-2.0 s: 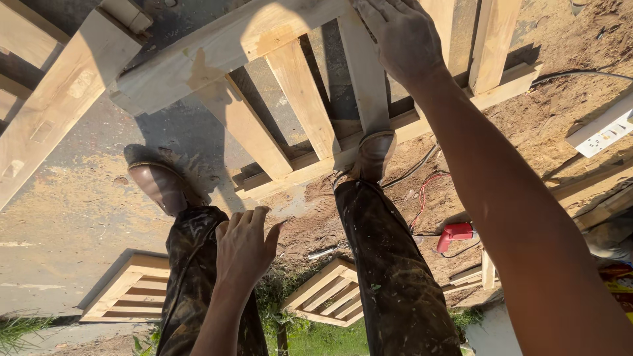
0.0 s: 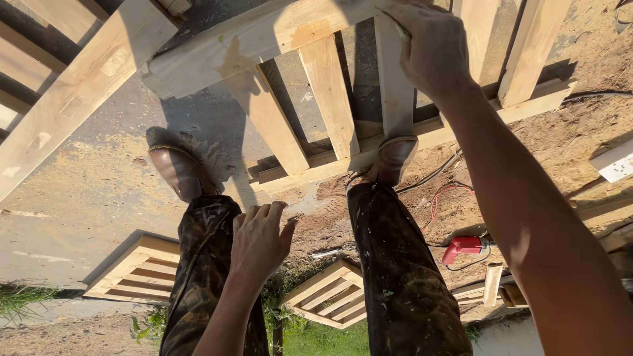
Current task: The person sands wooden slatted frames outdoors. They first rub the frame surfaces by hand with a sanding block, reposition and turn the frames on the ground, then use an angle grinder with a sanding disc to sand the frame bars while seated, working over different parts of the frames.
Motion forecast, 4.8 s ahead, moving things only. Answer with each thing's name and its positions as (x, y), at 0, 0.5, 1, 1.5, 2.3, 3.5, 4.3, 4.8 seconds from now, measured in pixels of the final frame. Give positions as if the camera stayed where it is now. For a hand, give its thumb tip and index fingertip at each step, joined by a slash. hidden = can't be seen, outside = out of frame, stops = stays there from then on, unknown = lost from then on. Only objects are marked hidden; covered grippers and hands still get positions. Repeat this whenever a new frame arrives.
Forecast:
small flat rectangular sanding pad: hidden (337, 77) (335, 69) (352, 64) (389, 140) (368, 166) (325, 196) (411, 271)
left hand: (296, 223)/(283, 207) (288, 224)/(276, 208) (279, 231)/(267, 214) (273, 231)/(261, 216) (275, 238)/(263, 221) (270, 241)/(257, 223) (254, 272)/(245, 258) outside/(175, 345)

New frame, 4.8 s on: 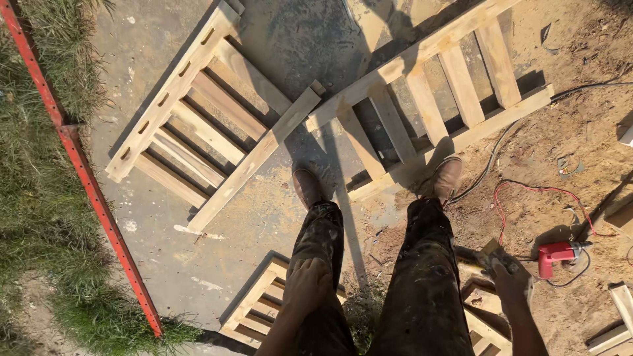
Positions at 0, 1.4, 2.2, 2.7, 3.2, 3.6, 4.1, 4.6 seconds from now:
small flat rectangular sanding pad: (492, 254) (496, 348) hidden hidden (567, 317) stops
small square wooden frame with three slats: (487, 331) (487, 331) (487, 331) outside outside outside (509, 322) (462, 236)
left hand: (330, 277)/(321, 267) (336, 299)/(331, 286) unknown
right hand: (486, 250)/(489, 242) outside (432, 328)/(437, 334) (427, 313)/(445, 321) (432, 334)/(445, 341) (440, 334)/(455, 340) (475, 304)/(500, 301) (433, 254)/(452, 225)

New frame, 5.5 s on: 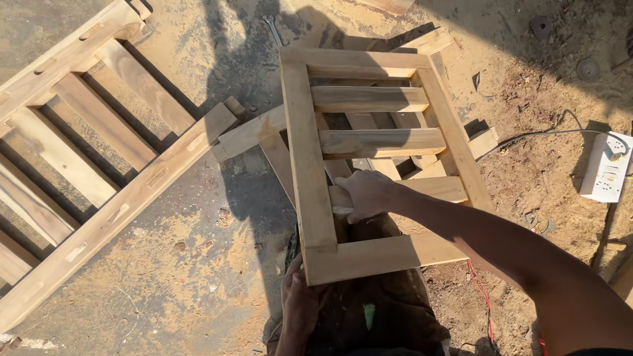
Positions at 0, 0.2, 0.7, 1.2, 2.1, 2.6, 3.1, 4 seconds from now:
small square wooden frame with three slats: (376, 153) (384, 161) (387, 168) (372, 172) (343, 170) (360, 151) (367, 144) (384, 249)
yellow angle grinder with sanding disc: outside outside outside outside outside outside (494, 278) (409, 274)
left hand: (316, 269)/(316, 251) (324, 257)/(316, 246) (299, 212)/(298, 208) (289, 217)/(288, 213) (283, 213)/(265, 219) (303, 228)/(277, 240) (308, 231)/(283, 240) (393, 341)/(382, 298)
right hand: (352, 223)/(346, 191) (347, 226)/(347, 184) (469, 240)/(486, 227) (442, 253)/(454, 242) outside outside (471, 297)/(515, 286) (401, 290)/(400, 263)

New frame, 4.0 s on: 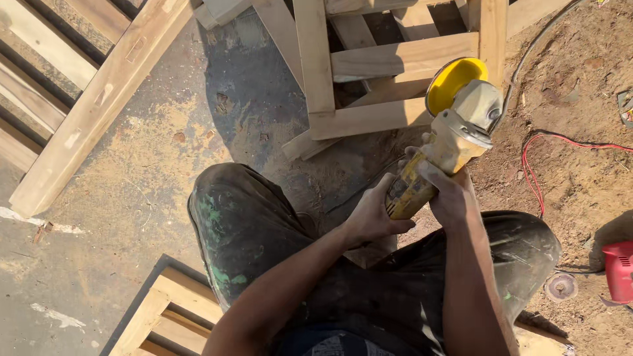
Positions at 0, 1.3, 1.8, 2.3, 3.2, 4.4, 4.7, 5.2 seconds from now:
yellow angle grinder with sanding disc: (442, 148) (389, 138) (328, 162) (382, 160) (378, 151) (334, 142) (360, 146) (336, 142)
left hand: (415, 228)/(405, 184) (391, 217)/(359, 190) (373, 209)/(356, 195) (402, 224)/(378, 200) (404, 211)/(379, 189) (373, 193)/(350, 176) (389, 200)/(365, 181) (375, 192)/(352, 174)
right hand: (429, 167)/(431, 138) (368, 154)/(381, 138) (323, 188)/(343, 166) (361, 182)/(378, 167) (359, 174)/(379, 157) (324, 167)/(346, 146) (343, 168)/(366, 152) (324, 168)/(346, 146)

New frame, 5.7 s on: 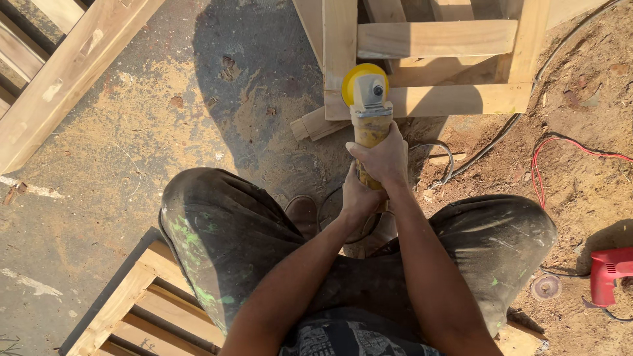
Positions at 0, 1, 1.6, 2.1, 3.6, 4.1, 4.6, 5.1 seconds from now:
yellow angle grinder with sanding disc: (371, 121) (346, 120) (398, 129) (363, 121) (380, 120) (359, 117) (360, 114) (391, 133)
left hand: (394, 189)/(369, 162) (385, 178)/(360, 158) (410, 201)/(387, 171) (395, 179)/(370, 157) (401, 189)/(376, 162) (394, 178)/(367, 158) (395, 179)/(368, 156) (412, 201)/(385, 172)
right hand: (347, 146)/(374, 126) (332, 147)/(360, 124) (369, 149)/(395, 132) (344, 144)/(373, 123) (355, 141)/(382, 124) (341, 142)/(368, 122) (344, 143)/(369, 121) (366, 151)/(391, 135)

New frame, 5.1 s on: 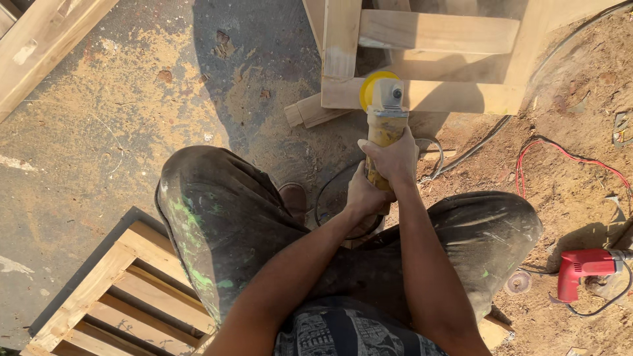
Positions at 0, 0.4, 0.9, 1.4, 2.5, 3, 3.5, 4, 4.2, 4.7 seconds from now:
yellow angle grinder with sanding disc: (386, 125) (346, 98) (361, 92) (380, 92) (350, 107) (358, 108) (390, 118) (364, 115) (389, 121) (365, 110)
left hand: (401, 195)/(376, 164) (381, 163)/(356, 138) (386, 163)/(360, 136) (393, 166)/(366, 132) (383, 173)/(356, 144) (384, 176)/(360, 149) (398, 191)/(376, 159) (392, 183)/(366, 155) (399, 194)/(375, 163) (391, 177)/(365, 150)
right hand: (360, 142)/(385, 126) (329, 125)/(356, 104) (337, 117)/(365, 96) (351, 110)/(376, 95) (331, 133)/(359, 111) (337, 132)/(365, 112) (360, 136)/(385, 119) (344, 138)/(370, 119) (359, 140)/(385, 122) (344, 132)/(373, 112)

